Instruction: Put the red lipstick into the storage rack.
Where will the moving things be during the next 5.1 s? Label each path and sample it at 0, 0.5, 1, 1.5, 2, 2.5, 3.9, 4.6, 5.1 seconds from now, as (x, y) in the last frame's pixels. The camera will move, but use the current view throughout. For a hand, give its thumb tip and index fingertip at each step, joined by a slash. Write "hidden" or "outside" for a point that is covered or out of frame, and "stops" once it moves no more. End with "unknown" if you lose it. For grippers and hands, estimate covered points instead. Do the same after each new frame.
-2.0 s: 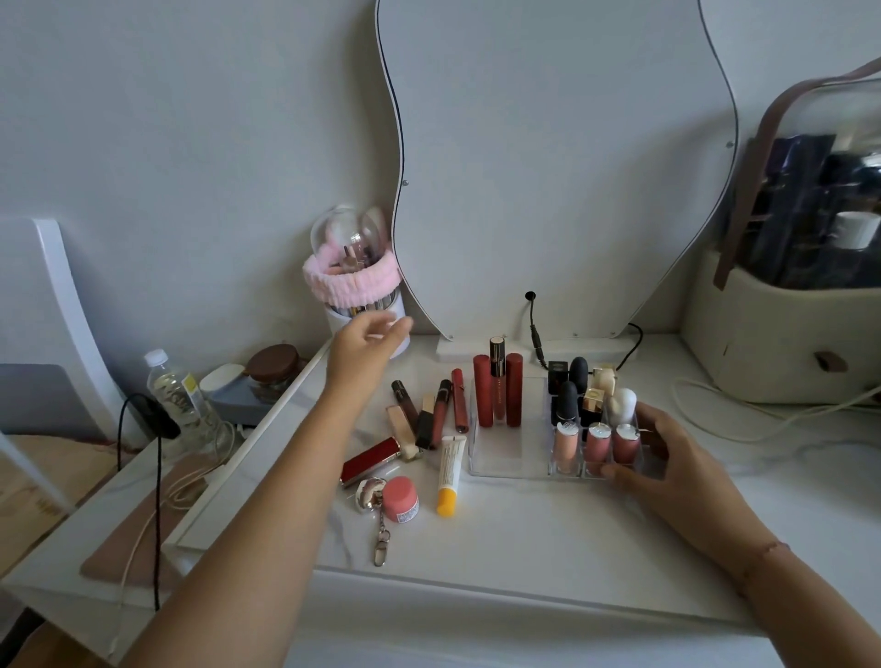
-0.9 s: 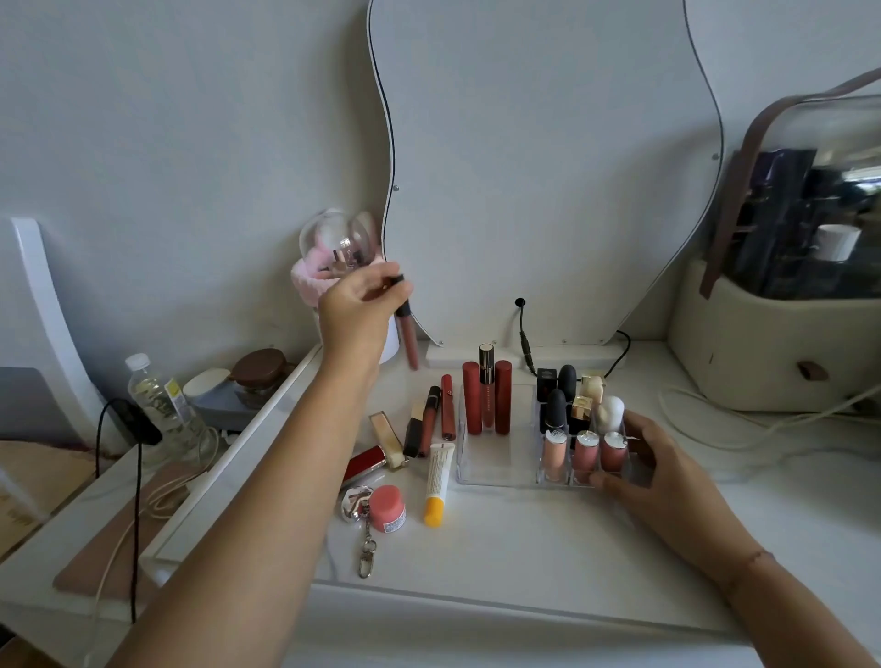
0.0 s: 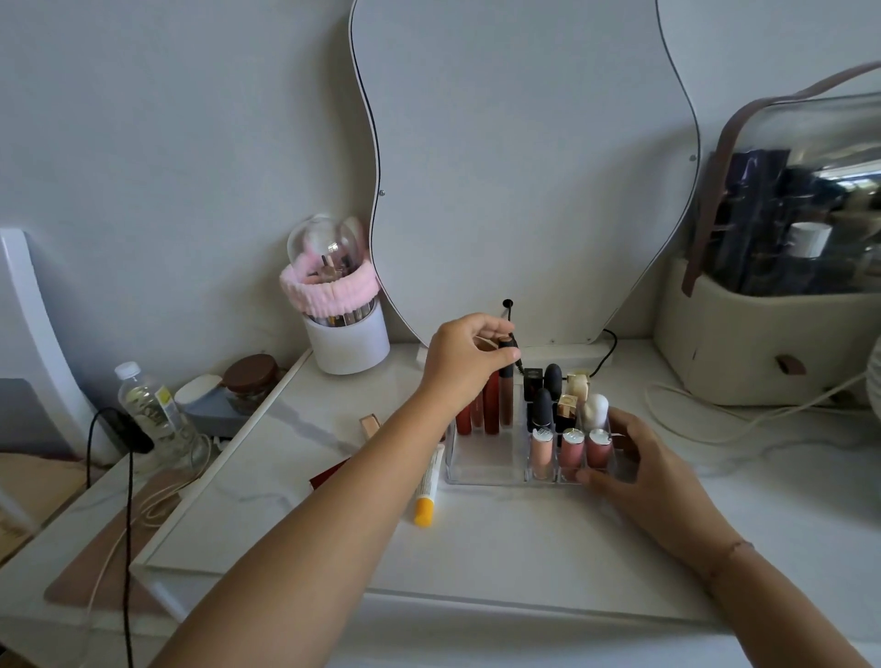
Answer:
peach and gold lipstick: (372, 428) (372, 428) (372, 428) (373, 443) (411, 374) (454, 423) (449, 405) stops
red lipstick with silver top: (328, 475) (328, 475) (328, 475) (328, 475) (328, 475) (328, 475) (341, 450) (460, 427) (457, 436)
left hand: (519, 349)/(516, 326) (526, 357)/(520, 333) (408, 327)/(407, 325) (389, 419)/(379, 423) (416, 348)/(412, 325) (459, 405)/(458, 388) (363, 436)/(364, 407) (474, 417)/(457, 389) (473, 425)/(442, 388)

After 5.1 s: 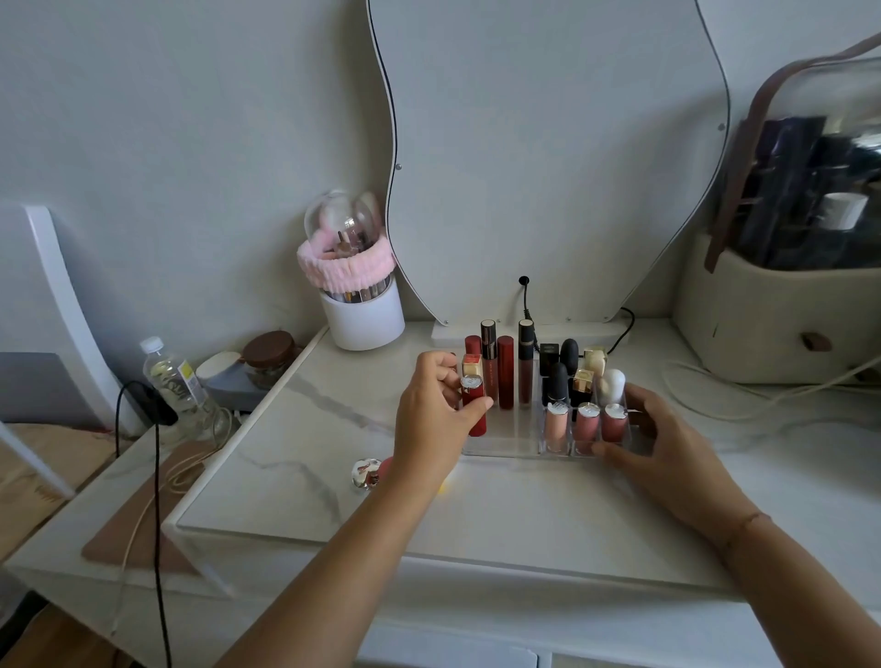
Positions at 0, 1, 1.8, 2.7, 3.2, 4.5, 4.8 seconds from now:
slim black and gold lipstick: hidden (408, 414) (486, 332) (496, 379) stops
red lip gloss with black cap: (424, 400) (424, 400) (424, 400) hidden hidden (417, 389) (420, 316)
left hand: (489, 399)/(459, 361) (415, 386)/(409, 389) (484, 314)/(483, 295) (500, 349)/(490, 339) (502, 358)/(485, 342) (427, 371)/(412, 360) (422, 296)/(421, 306)

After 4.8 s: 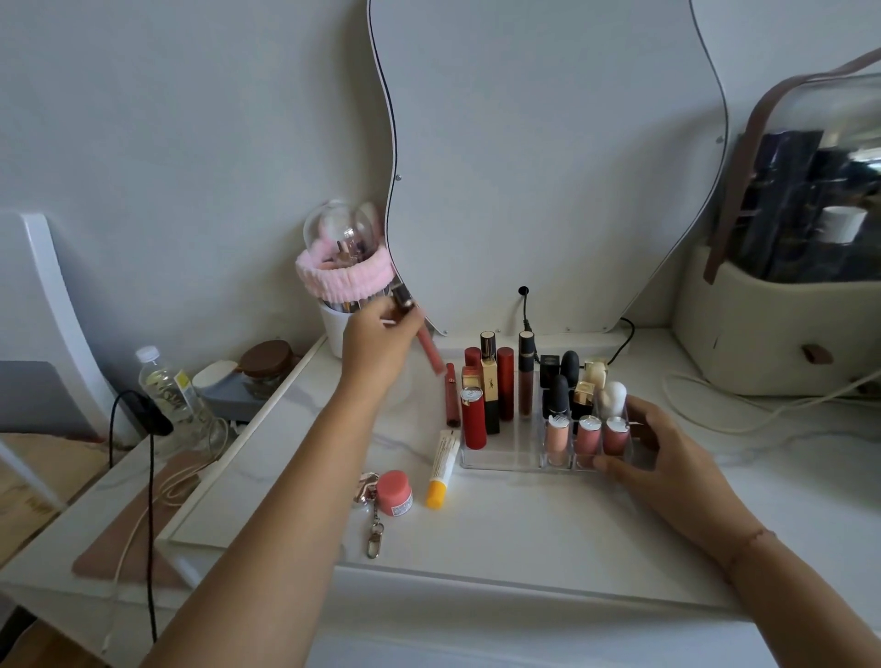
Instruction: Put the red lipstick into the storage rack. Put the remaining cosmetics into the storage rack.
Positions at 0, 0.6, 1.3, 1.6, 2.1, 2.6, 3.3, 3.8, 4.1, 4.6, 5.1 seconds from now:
red lip gloss with black cap: (420, 328) (512, 373) (507, 383) stops
coral lip gloss with red cap: (452, 394) (452, 394) (452, 394) (452, 394) (433, 381) (424, 295) (533, 365) (527, 380) stops
white tube with yellow cap: (443, 468) (443, 468) (443, 468) (443, 468) (443, 468) (443, 468) (443, 468) (443, 468) (443, 468) (443, 468) (434, 428)
left hand: (421, 307)/(421, 317) (521, 340)/(518, 325) (516, 349)/(502, 331) (434, 332)/(426, 339) (442, 365)/(426, 358) (418, 269)/(414, 236) (543, 340)/(534, 322) (541, 360)/(528, 336) (538, 357)/(525, 333) (463, 447)/(440, 425) (436, 426)/(425, 405)

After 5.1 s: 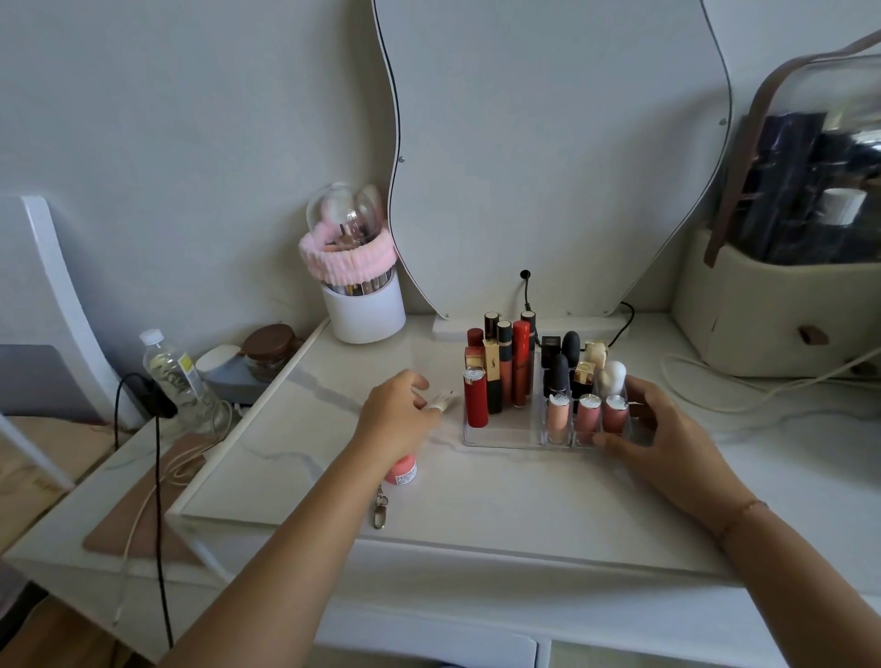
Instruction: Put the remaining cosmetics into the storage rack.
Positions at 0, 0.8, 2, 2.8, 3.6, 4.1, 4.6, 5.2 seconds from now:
white tube with yellow cap: (438, 406) (489, 352) (530, 375) stops
small pink lip balm jar: (402, 468) (402, 468) (402, 468) (402, 468) (520, 414) (526, 422) stops
silver round keychain lip balm: (380, 507) (380, 507) (380, 507) (380, 507) (380, 507) (380, 507) (397, 472) (418, 427)
left hand: (439, 406)/(428, 385) (495, 341)/(493, 334) (522, 346)/(515, 331) (428, 466)/(421, 417) (530, 427)/(521, 398) (536, 423)/(531, 414) (426, 447)/(407, 422) (437, 427)/(416, 413)

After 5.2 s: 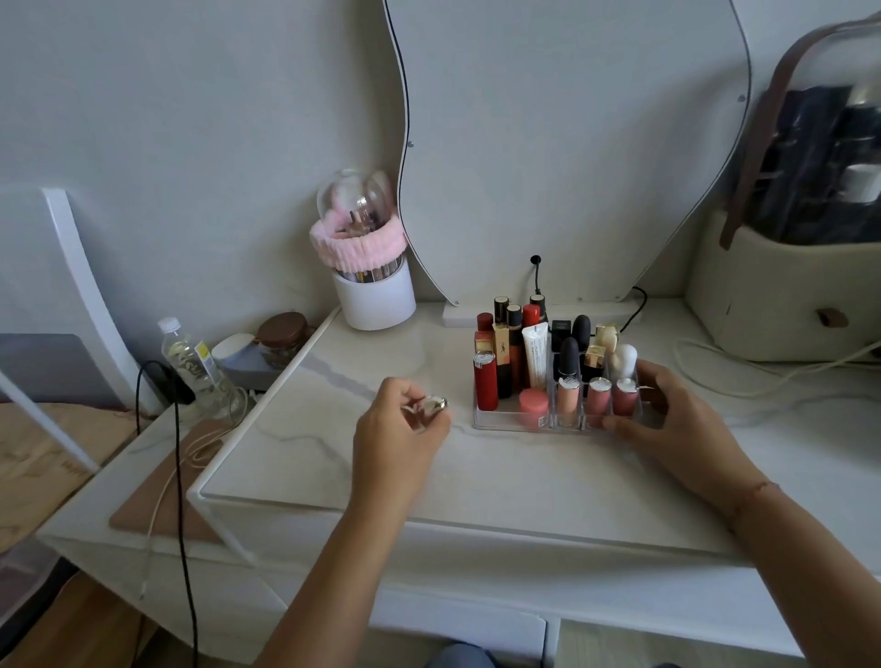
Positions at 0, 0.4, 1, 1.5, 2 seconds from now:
silver round keychain lip balm: (428, 409) (493, 366) (504, 396) (504, 402) (501, 403)
left hand: (447, 410)/(426, 395) (514, 376)/(493, 347) (508, 406)/(507, 381) (505, 405)/(502, 381) (509, 415)/(499, 384)

